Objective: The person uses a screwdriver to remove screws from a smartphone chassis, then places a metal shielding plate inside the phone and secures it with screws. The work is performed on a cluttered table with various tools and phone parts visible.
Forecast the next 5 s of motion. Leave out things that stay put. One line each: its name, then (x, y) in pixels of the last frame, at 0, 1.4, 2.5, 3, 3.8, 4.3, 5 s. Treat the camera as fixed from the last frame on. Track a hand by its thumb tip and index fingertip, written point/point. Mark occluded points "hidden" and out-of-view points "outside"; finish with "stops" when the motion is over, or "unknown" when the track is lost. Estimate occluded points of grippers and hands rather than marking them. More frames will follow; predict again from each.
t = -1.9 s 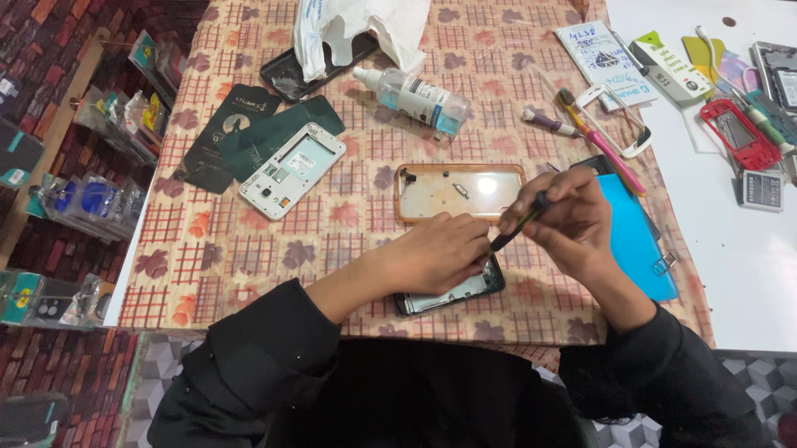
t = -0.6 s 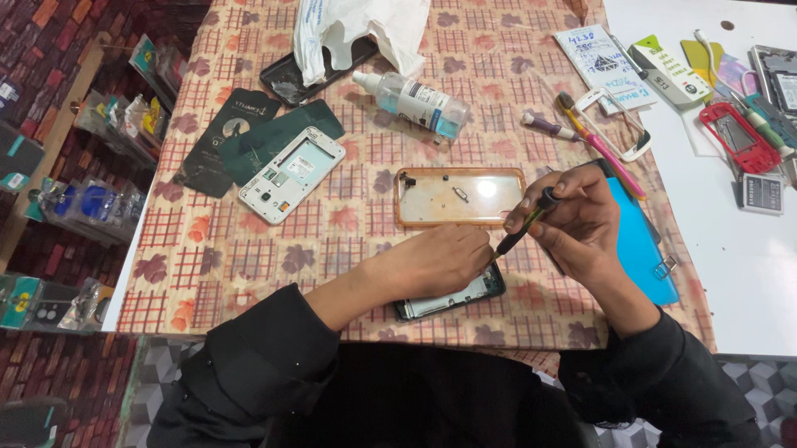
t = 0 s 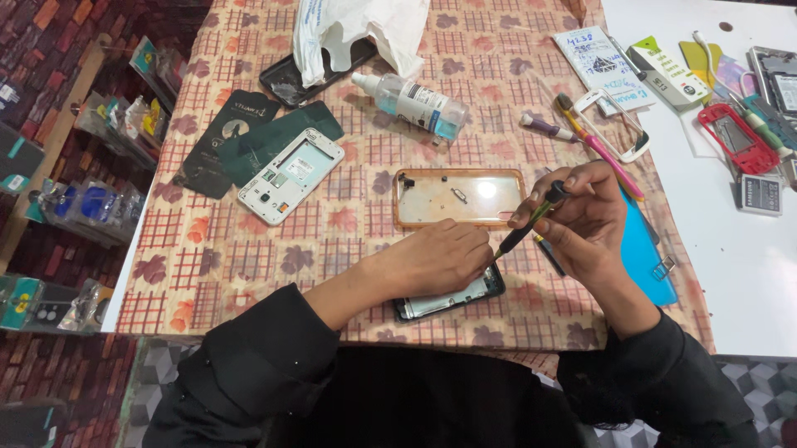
black and green screwdriver: (527, 225) (601, 259) (652, 278) (673, 296) (640, 319) (627, 338) (660, 329)
silver metal shielding plate: (447, 295) (447, 295) (447, 295) (556, 339) (539, 341) (544, 308) (567, 271)
left hand: (479, 266)/(476, 257) (533, 296)/(528, 288) (571, 316)/(572, 306) (607, 312)/(620, 282) (579, 318)/(578, 303) (555, 281)/(553, 269) (539, 273)/(540, 263)
right hand: (541, 223)/(572, 187) (611, 259)/(647, 222) (664, 274)/(708, 235) (677, 301)/(719, 266) (637, 294)/(628, 264) (590, 338)/(577, 318) (636, 288)/(628, 276)

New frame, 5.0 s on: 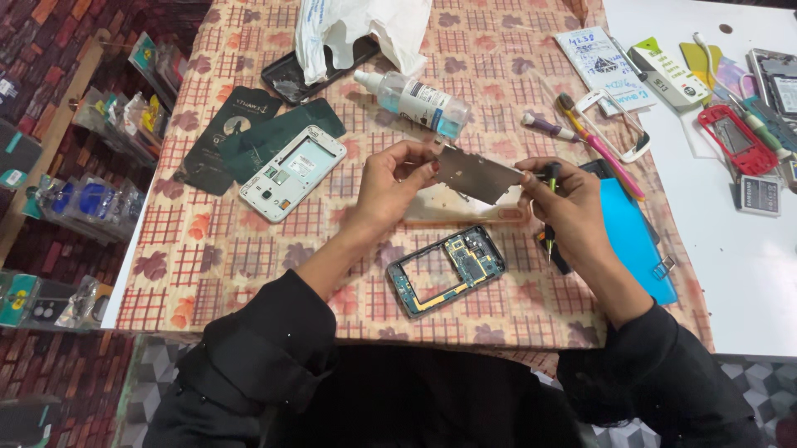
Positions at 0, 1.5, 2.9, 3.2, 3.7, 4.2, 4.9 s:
black and green screwdriver: (549, 215) (551, 194) (553, 191) (553, 192) (554, 194) (551, 195) (556, 204)
silver metal shielding plate: (474, 174) (469, 157) (468, 153) (467, 154) (467, 154) (464, 155) (459, 164)
left hand: (436, 165)/(439, 157) (424, 159)/(436, 134) (432, 157)/(436, 130) (429, 157)/(435, 127) (429, 158)/(431, 125) (430, 160)/(436, 128) (433, 175)/(451, 139)

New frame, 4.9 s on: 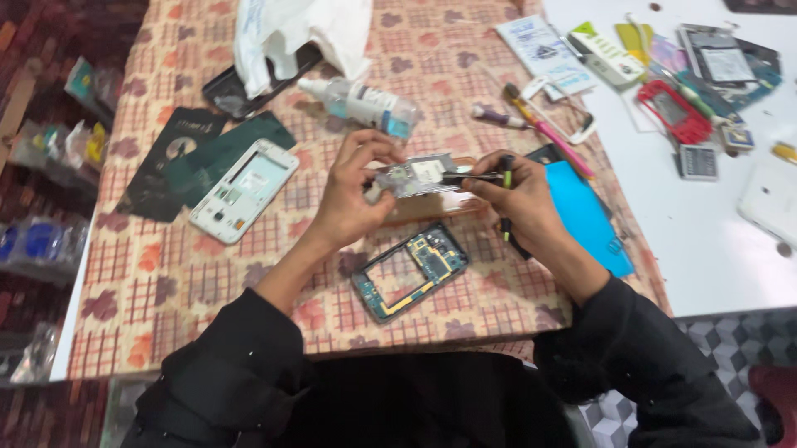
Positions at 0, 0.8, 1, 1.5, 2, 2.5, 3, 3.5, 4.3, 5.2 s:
black and green screwdriver: (507, 204) (516, 209) (510, 212) (506, 215) (507, 217) (508, 217) (509, 221) (505, 227) (515, 225) (475, 233)
silver metal shielding plate: (417, 175) (437, 180) (426, 184) (419, 186) (415, 185) (416, 183) (414, 169) (424, 176) (438, 220) (382, 152)
left hand: (390, 191)/(402, 158) (424, 213)/(429, 189) (421, 222)/(433, 200) (422, 220)/(422, 180) (415, 221)/(409, 159) (412, 219)/(413, 164) (381, 175)/(391, 169) (389, 180)/(408, 179) (422, 232)/(424, 219) (364, 159)/(370, 169)
right hand: (470, 184)/(479, 174) (479, 190)/(486, 181) (476, 196)/(481, 185) (466, 201)/(474, 191) (468, 199)/(475, 188) (480, 184)/(479, 164) (484, 178)/(478, 169) (485, 177)/(471, 179) (489, 216)/(492, 223) (471, 249)/(448, 238)

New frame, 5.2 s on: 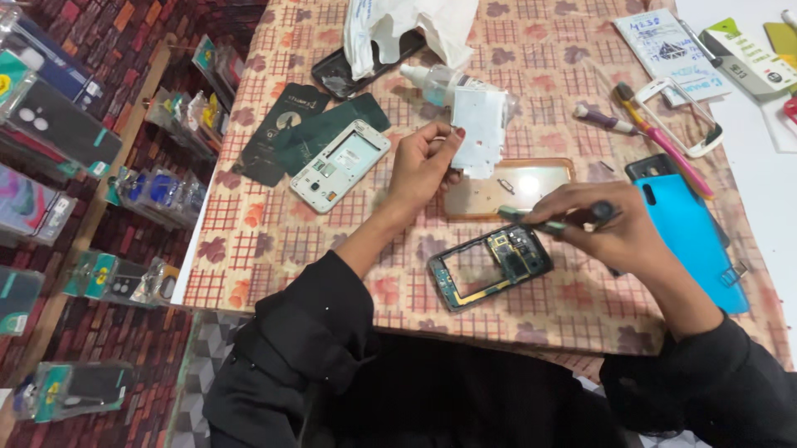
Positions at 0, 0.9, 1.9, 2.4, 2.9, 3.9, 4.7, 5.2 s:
black and green screwdriver: (563, 220) (477, 276) (476, 279) (476, 279) (481, 280) (483, 276) (479, 272) (489, 277)
left hand: (460, 134)/(462, 145) (454, 122)/(459, 132) (456, 123)/(460, 136) (454, 124)/(459, 135) (455, 124)/(460, 136) (464, 121)/(468, 133) (467, 122)/(471, 133) (474, 123)/(477, 137)
right hand: (555, 235)/(533, 220) (473, 304)/(448, 280) (468, 303)/(444, 280) (467, 304)/(449, 284) (466, 304)/(454, 286) (464, 307)/(443, 271) (462, 293)/(442, 267) (468, 290)/(442, 247)

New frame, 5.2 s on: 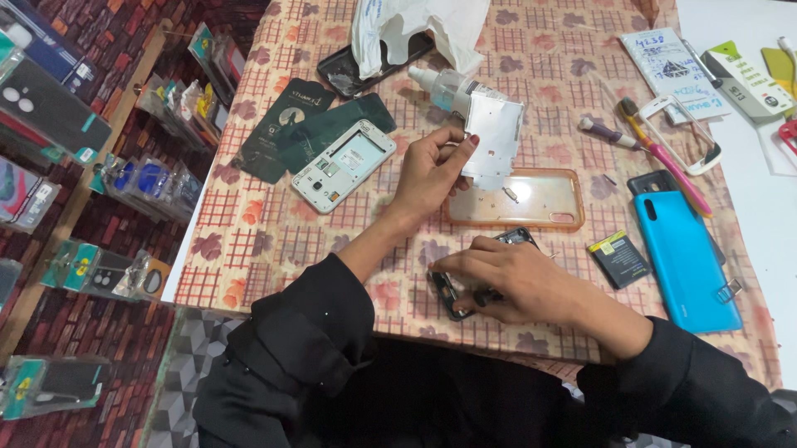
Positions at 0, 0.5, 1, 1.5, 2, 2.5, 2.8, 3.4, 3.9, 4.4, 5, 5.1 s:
black and green screwdriver: (483, 296) (589, 209) (610, 199) (557, 234) (535, 238) (532, 239) (545, 234) (549, 234) (547, 241) (554, 235) stops
silver metal shielding plate: (492, 139) (505, 172) (519, 208) (505, 256) (491, 263) (488, 267) (493, 267) (493, 268) (494, 268) (503, 264) stops
black smartphone chassis with circuit board: (484, 273) (484, 273) (484, 273) (484, 273) (484, 273) (484, 273) (488, 271) (488, 271) (488, 272) (498, 270) stops
left hand: (474, 139)/(476, 152) (493, 157)/(496, 171) (505, 201)/(498, 212) (487, 251)/(480, 252) (471, 249)/(463, 242) (464, 255)/(468, 240) (450, 275)/(472, 238) (451, 275)/(474, 242) (456, 273)/(475, 241) (468, 271)/(478, 237) (471, 284)/(477, 234) (472, 290)/(479, 242)
right hand: (461, 308)/(437, 264) (544, 183)/(549, 155) (559, 181)/(557, 146) (530, 283)/(501, 211) (524, 292)/(489, 225) (519, 286)/(494, 233) (522, 283)/(503, 224) (514, 274)/(515, 221) (512, 251)/(527, 229) (522, 276)/(524, 217) (529, 264)/(521, 221) (525, 263)/(520, 220)

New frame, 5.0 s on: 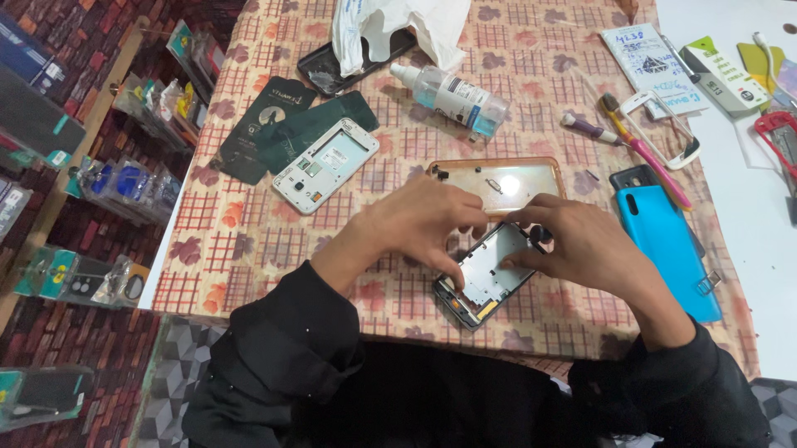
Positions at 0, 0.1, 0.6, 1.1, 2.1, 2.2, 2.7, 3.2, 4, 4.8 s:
black and green screwdriver: (539, 233) (539, 232) (541, 230) (573, 232) (560, 233) (562, 231) (549, 236) (540, 241) (534, 244) (526, 246)
silver metal shielding plate: (493, 266) (494, 265) (504, 260) (502, 206) (500, 265) (498, 266) (494, 273) (492, 272) (488, 274) (483, 276)
left hand: (458, 286)/(463, 235) (460, 292)/(465, 243) (497, 270)/(493, 239) (489, 188)/(497, 193) (468, 248)/(492, 228) (463, 250)/(484, 238) (471, 252)/(495, 233) (475, 248)/(516, 208) (485, 254)/(530, 206) (466, 237)/(524, 207)
right hand: (517, 263)/(508, 220) (512, 263)/(506, 219) (519, 245)/(515, 219) (519, 222)/(506, 186) (516, 268)/(506, 216) (516, 265)/(505, 216) (530, 290)/(502, 226) (525, 291)/(499, 221) (523, 298)/(489, 236) (515, 296)/(482, 236)

